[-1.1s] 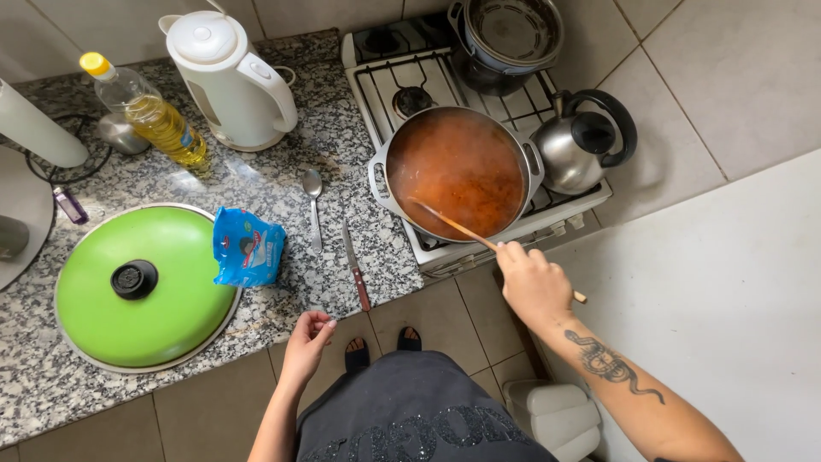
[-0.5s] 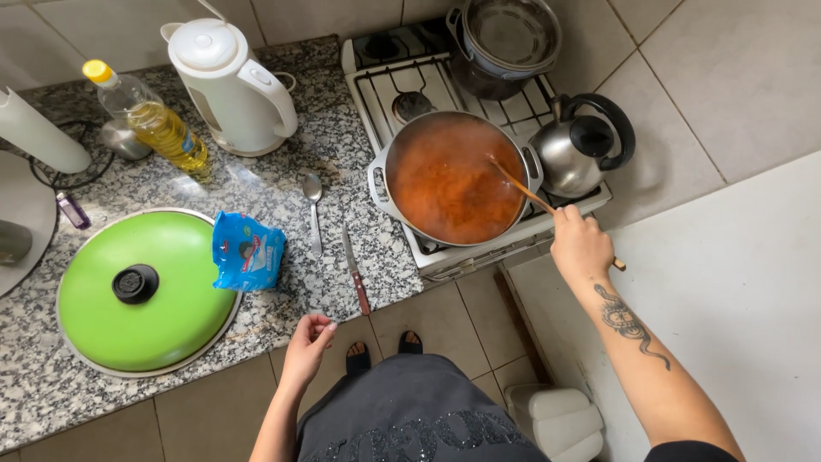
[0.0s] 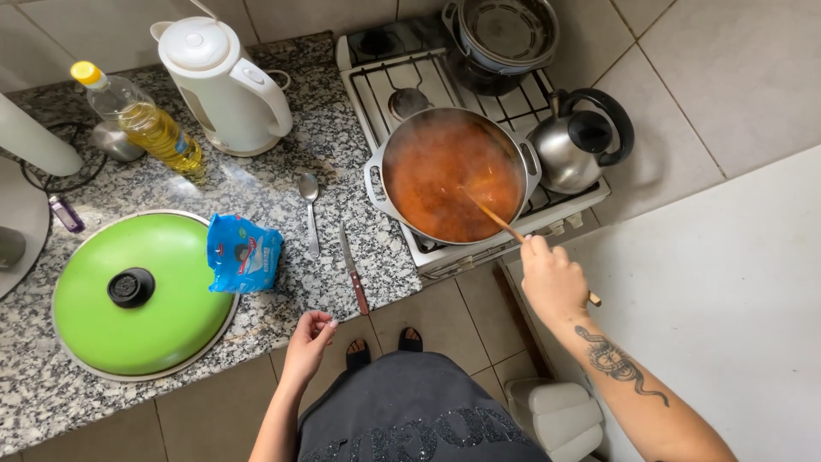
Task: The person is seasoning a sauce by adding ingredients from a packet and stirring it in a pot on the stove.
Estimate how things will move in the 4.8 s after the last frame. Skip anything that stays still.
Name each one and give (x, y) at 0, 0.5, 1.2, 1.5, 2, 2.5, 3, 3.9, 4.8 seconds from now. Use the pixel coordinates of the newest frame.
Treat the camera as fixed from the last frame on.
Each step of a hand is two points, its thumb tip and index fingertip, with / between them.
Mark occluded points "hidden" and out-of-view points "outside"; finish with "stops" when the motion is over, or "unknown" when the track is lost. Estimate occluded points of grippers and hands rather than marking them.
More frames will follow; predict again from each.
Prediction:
wooden spoon: (526, 243) (480, 248) (528, 196) (552, 219) (516, 255) (477, 231) (518, 197) (479, 216) (476, 228)
blue seasoning packet: (242, 255) (242, 255) (242, 255) (242, 255) (242, 255) (242, 255) (242, 255) (252, 247) (363, 276)
left hand: (333, 321)/(331, 322) (331, 323)/(329, 323) (327, 328)/(326, 327) (329, 328)/(327, 327) (333, 327)/(331, 327) (329, 328)/(327, 328) (320, 329)/(317, 329) (258, 267)/(251, 269) (352, 276)/(348, 262)
right hand: (539, 255)/(533, 242) (506, 265)/(487, 245) (543, 217)/(539, 200) (564, 239)/(559, 223) (532, 273)/(524, 253) (500, 247)/(487, 227) (534, 217)/(529, 200) (500, 259)/(492, 234) (372, 259)/(380, 263)

